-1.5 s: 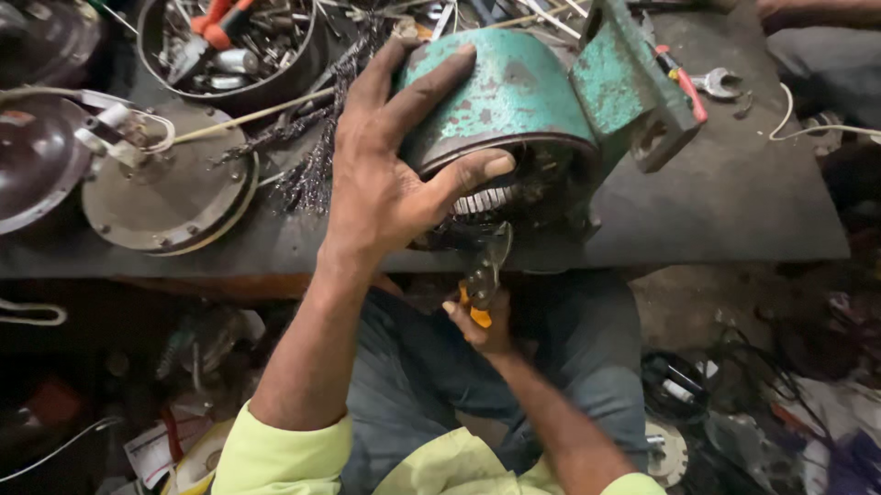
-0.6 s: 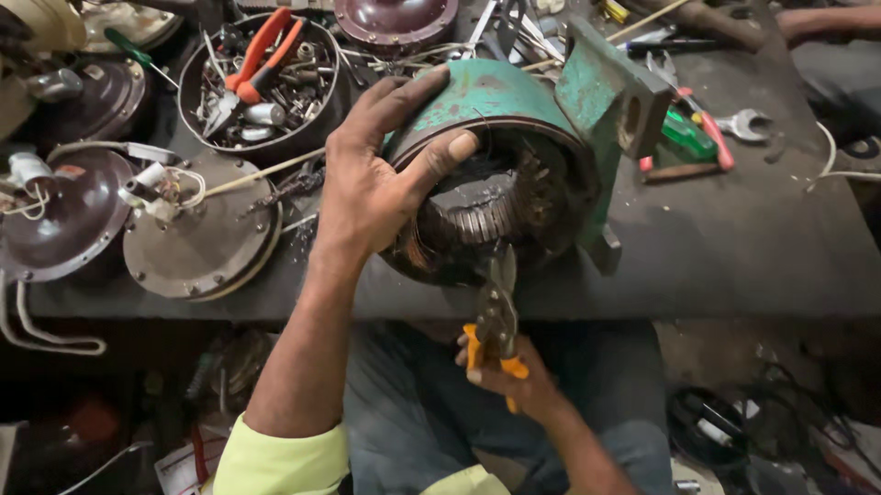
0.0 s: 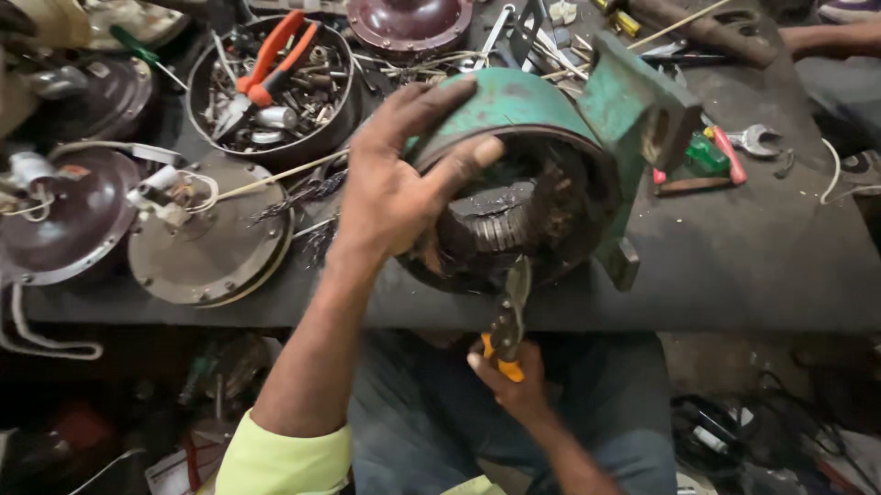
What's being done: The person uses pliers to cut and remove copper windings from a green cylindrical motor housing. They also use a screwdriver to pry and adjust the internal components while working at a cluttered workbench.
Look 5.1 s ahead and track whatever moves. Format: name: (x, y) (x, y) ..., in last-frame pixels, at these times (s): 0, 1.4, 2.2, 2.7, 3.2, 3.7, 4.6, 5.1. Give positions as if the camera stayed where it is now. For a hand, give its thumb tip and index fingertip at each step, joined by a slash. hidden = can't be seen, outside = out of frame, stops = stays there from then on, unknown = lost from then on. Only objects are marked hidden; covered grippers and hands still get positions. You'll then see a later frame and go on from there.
green cylindrical motor housing: (509, 172) (498, 156) (505, 157) (498, 153) (510, 176) (521, 184) (491, 186) (502, 191)
yellow-handled metal snips: (507, 330) (513, 319) (507, 314) (502, 312) (632, 349) (732, 256) (705, 243) (719, 245)
left hand: (497, 154)/(471, 83) (474, 106)/(459, 57) (482, 106)/(463, 56) (479, 104)/(462, 56) (484, 172)/(455, 100) (516, 236)/(470, 158) (461, 311)/(466, 307) (513, 292)/(494, 266)
right hand: (475, 368)/(481, 351) (504, 366)/(484, 341) (481, 343)/(481, 341) (482, 351)/(474, 334) (576, 373)/(624, 342) (680, 295)/(794, 220) (532, 276)/(549, 266) (701, 282)/(755, 247)

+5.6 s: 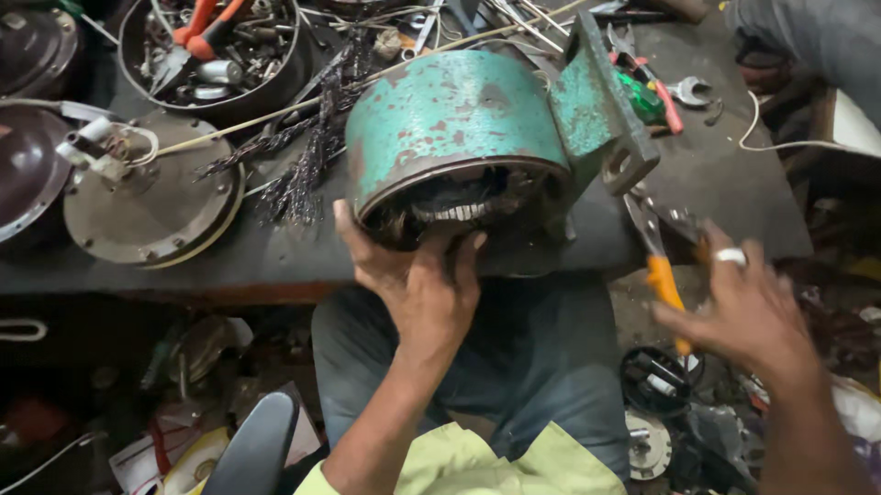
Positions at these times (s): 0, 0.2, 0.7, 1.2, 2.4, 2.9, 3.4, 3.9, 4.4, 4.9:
green cylindrical motor housing: (461, 144) (463, 143) (468, 143) (465, 145) (456, 142) (457, 129) (460, 118) (470, 110) (457, 125) (457, 130)
yellow-handled metal snips: (668, 247) (693, 296) (561, 370) (527, 355) (467, 334) (488, 330) (481, 306) (478, 285) (532, 351) (597, 349)
left hand: (472, 238)/(455, 221) (472, 236)/(458, 222) (467, 239)/(450, 218) (460, 255)/(446, 229) (442, 245)/(417, 218) (561, 132)/(516, 57) (537, 57)/(475, 23) (533, 27)/(465, 15) (495, 23)/(438, 15) (564, 163)/(512, 79)
right hand: (656, 308)/(713, 224) (714, 361)/(697, 297) (593, 400)/(525, 379) (633, 412)/(497, 371) (447, 385)/(448, 348) (465, 367)/(474, 328) (461, 339)/(472, 325) (453, 318)/(463, 305) (505, 395)/(513, 352) (583, 411)/(560, 351)

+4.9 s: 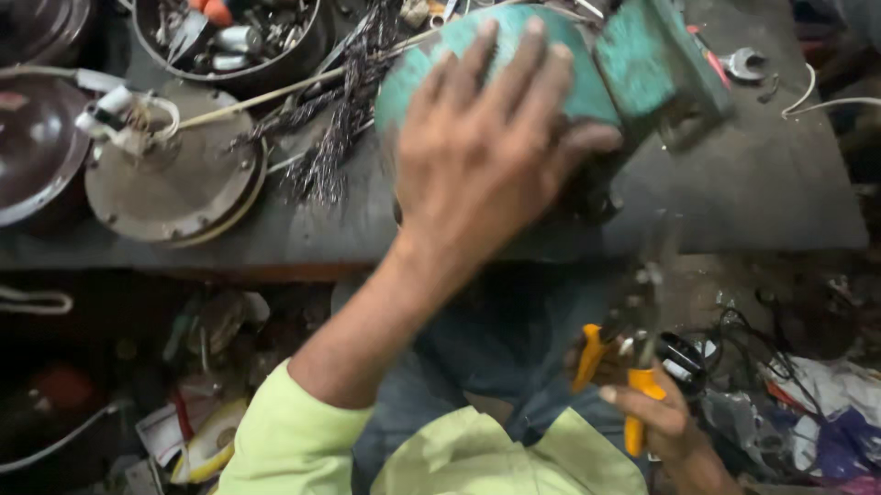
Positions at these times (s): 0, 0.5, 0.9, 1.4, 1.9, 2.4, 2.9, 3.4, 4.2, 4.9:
green cylindrical motor housing: (498, 110) (495, 129) (496, 123) (482, 133) (483, 130) (482, 136) (489, 133) (491, 128) (487, 124) (490, 115)
yellow-handled metal snips: (630, 337) (572, 361) (580, 365) (570, 367) (554, 373) (541, 376) (516, 328) (498, 296) (496, 300) (505, 280)
left hand: (616, 141)/(565, 54) (511, 233)/(506, 222) (474, 240)/(465, 237) (488, 237)/(496, 233) (490, 234)/(494, 231) (475, 223)/(486, 215) (489, 236)/(478, 219) (490, 229)/(483, 216) (491, 230)/(486, 210) (495, 248)/(490, 227)
right hand: (614, 399)/(589, 340) (579, 428)/(551, 375) (584, 428)/(555, 376) (580, 431)/(552, 389) (565, 435)/(544, 390) (563, 442)/(531, 393) (518, 387)/(494, 340) (488, 352)/(485, 302) (480, 353)/(480, 304) (476, 305)/(485, 291)

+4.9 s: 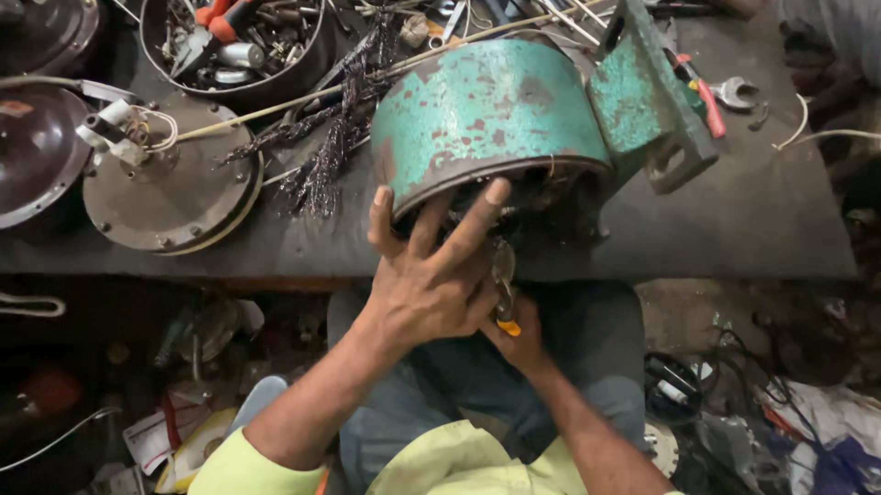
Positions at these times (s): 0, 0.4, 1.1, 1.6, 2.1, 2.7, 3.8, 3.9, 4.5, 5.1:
green cylindrical motor housing: (493, 138) (494, 147) (499, 155) (505, 152) (499, 148) stops
yellow-handled metal snips: (505, 296) (533, 327) (753, 210) (753, 210) (753, 210) (753, 210) (648, 384) (587, 411) (551, 391) (544, 372)
left hand: (494, 273)/(490, 251) (486, 283)/(487, 259) (488, 284)/(481, 244) (488, 265)/(447, 210) (490, 271)/(441, 210) (497, 262)/(491, 233) (486, 257)/(487, 241) stops
right hand: (476, 320)/(485, 306) (518, 372)/(521, 329) (504, 266)/(675, 215) (551, 242)/(634, 185) (530, 236)/(642, 190) (541, 243)/(645, 177) (681, 468)/(672, 367) (646, 491)/(609, 392) (586, 476)/(545, 374) (574, 460)/(534, 370)

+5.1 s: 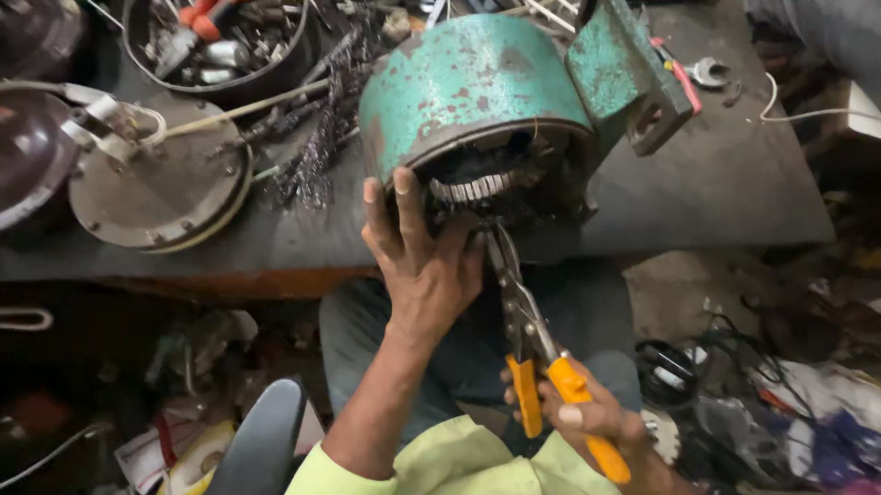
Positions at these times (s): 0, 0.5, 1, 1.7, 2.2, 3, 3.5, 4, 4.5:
green cylindrical motor housing: (478, 120) (482, 121) (480, 125) (472, 78) (473, 83) (469, 73) (473, 65) (473, 73) (474, 94)
yellow-handled metal snips: (534, 344) (500, 308) (501, 296) (508, 250) (518, 242) (513, 237) (533, 235) (535, 252) (535, 259)
left hand: (475, 236)/(468, 214) (473, 234)/(469, 219) (534, 158)/(500, 87) outside outside outside outside outside outside
right hand: (567, 421)/(525, 346) (494, 370)/(490, 302) (488, 335)/(493, 298) (484, 295)/(513, 247) (502, 286)/(519, 239) (498, 286)/(510, 217) (510, 262)/(533, 202) (513, 280)/(517, 212) (519, 296)/(544, 219)

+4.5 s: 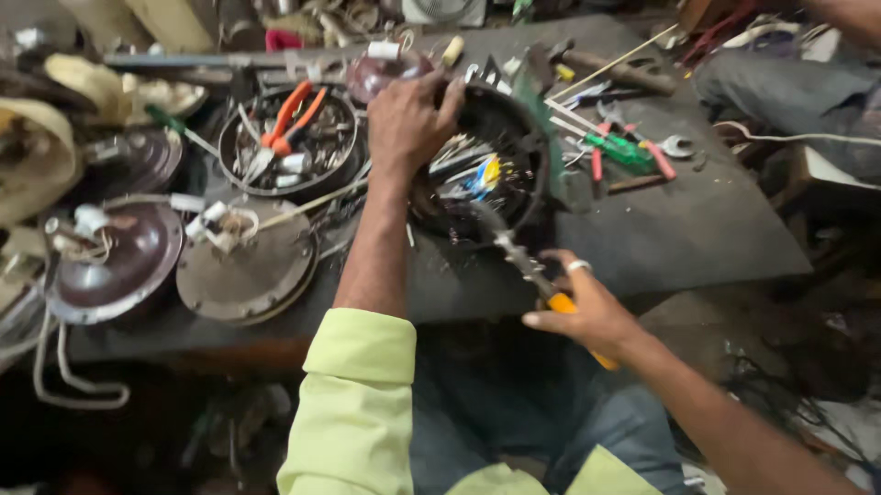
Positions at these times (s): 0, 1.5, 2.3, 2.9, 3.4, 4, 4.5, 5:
green cylindrical motor housing: (479, 161) (480, 181) (491, 177) (487, 180) (494, 176) (486, 171) stops
yellow-handled metal snips: (541, 282) (686, 199) stops
long green-handled screwdriver: (603, 135) (603, 135) (630, 162) (652, 184) (672, 400) (610, 403) (592, 391) (536, 307)
left hand: (462, 79)/(446, 79) (481, 271)/(384, 240) (498, 268)/(493, 252) (496, 277)/(477, 259) (580, 193)/(551, 114) (540, 124)/(504, 85) (535, 110)/(511, 80) (539, 116)/(508, 83)
right hand: (532, 322)/(547, 256) (521, 256)/(592, 192) (604, 115)/(611, 107) (654, 198)/(662, 160) (672, 452)/(690, 419) (625, 437)/(623, 417) (608, 417)/(615, 399) (535, 364)/(537, 325)

